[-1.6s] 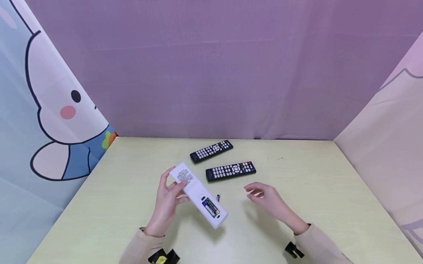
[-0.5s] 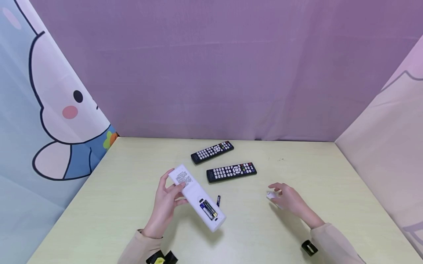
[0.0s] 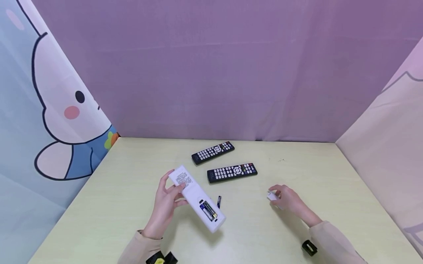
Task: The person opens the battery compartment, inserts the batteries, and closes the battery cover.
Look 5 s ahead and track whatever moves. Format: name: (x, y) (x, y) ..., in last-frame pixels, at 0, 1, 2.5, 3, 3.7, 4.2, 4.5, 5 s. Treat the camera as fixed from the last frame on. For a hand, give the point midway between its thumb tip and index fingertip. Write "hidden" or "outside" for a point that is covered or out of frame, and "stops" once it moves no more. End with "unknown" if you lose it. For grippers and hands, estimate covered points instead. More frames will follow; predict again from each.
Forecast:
white remote control: (198, 198) (199, 198) (202, 194) (204, 191) stops
white battery cover: (273, 197) (267, 197) (234, 197) (229, 197) (224, 197) (221, 200) (220, 202) (219, 204)
left hand: (176, 178) (178, 177) (181, 175) (182, 174) (183, 173) stops
right hand: (270, 198) (263, 192) (233, 192) (227, 194) (221, 194) (216, 198) (215, 200) (214, 204)

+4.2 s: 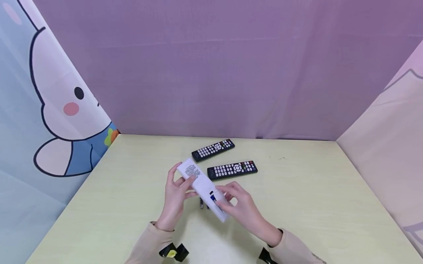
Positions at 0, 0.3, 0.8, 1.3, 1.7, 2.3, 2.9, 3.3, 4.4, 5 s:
white remote control: (204, 188) (205, 189) (205, 188) (205, 189) (205, 189) (202, 187) (202, 186) (203, 187) (202, 190) (195, 190)
right hand: (215, 197) (214, 198) (213, 202) (214, 207) (214, 208) (217, 207) (219, 208) (220, 208) (217, 211) (220, 211)

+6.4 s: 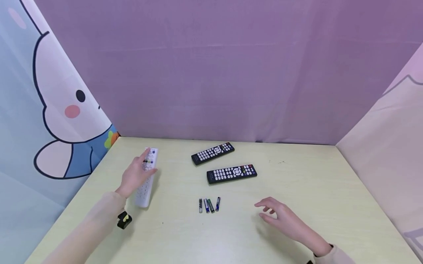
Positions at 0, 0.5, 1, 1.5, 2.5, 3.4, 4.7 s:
white remote control: (147, 178) (139, 175) (141, 174) (143, 176) (143, 177) (138, 178) (138, 178)
left hand: (150, 158) (145, 156) (146, 157) (148, 161) (148, 164) (183, 159) (224, 173)
right hand: (257, 211) (261, 210) (261, 210) (262, 210) (263, 209) (258, 206) (250, 203)

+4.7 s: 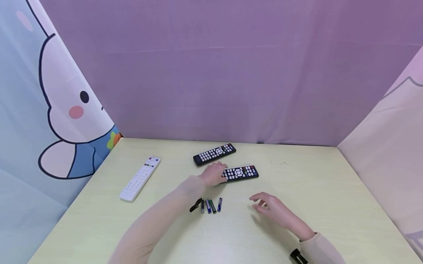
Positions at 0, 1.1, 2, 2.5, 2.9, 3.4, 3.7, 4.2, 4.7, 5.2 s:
black remote control: (233, 175) (233, 173) (233, 159) (226, 163) (218, 167) (214, 171) (213, 173) (213, 175) stops
black battery cover: hidden hidden hidden hidden (227, 182) (226, 185) (227, 187) (226, 189) (226, 190) (226, 192)
left hand: (226, 174) (224, 176) (229, 168) (227, 170) (222, 171) (220, 176) (221, 178) (207, 160) (194, 156) (191, 158)
right hand: (252, 204) (252, 203) (250, 204) (248, 205) (244, 201) (237, 198) (234, 199) (234, 203) stops

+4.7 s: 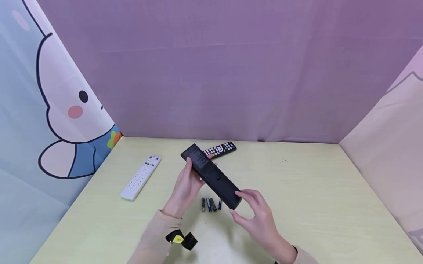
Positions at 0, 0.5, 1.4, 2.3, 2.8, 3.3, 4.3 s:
black remote control: (212, 176) (213, 177) (211, 181) (213, 185) stops
black battery cover: (226, 189) (226, 191) (225, 196) (227, 201) (226, 203) stops
left hand: (194, 155) (191, 157) (189, 160) (194, 163) (196, 163) (197, 164) (199, 166)
right hand: (232, 202) (232, 204) (231, 209) (222, 204) (218, 206) (218, 209) (220, 210)

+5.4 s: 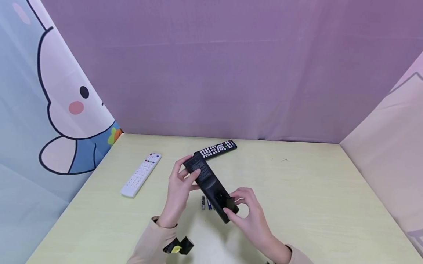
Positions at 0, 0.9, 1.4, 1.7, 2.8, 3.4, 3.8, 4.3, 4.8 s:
black remote control: (211, 187) (208, 188) (201, 189) (196, 190) (192, 192) (190, 192) stops
black battery cover: (230, 203) (239, 196) (248, 194) (252, 194) (256, 193) (255, 192) (255, 193) (261, 194) (261, 194)
left hand: (193, 163) (190, 165) (183, 166) (180, 168) (175, 169) (173, 169) stops
right hand: (226, 203) (236, 194) (244, 194) (247, 195) (253, 194) (253, 194) (252, 195) (245, 189) (231, 193)

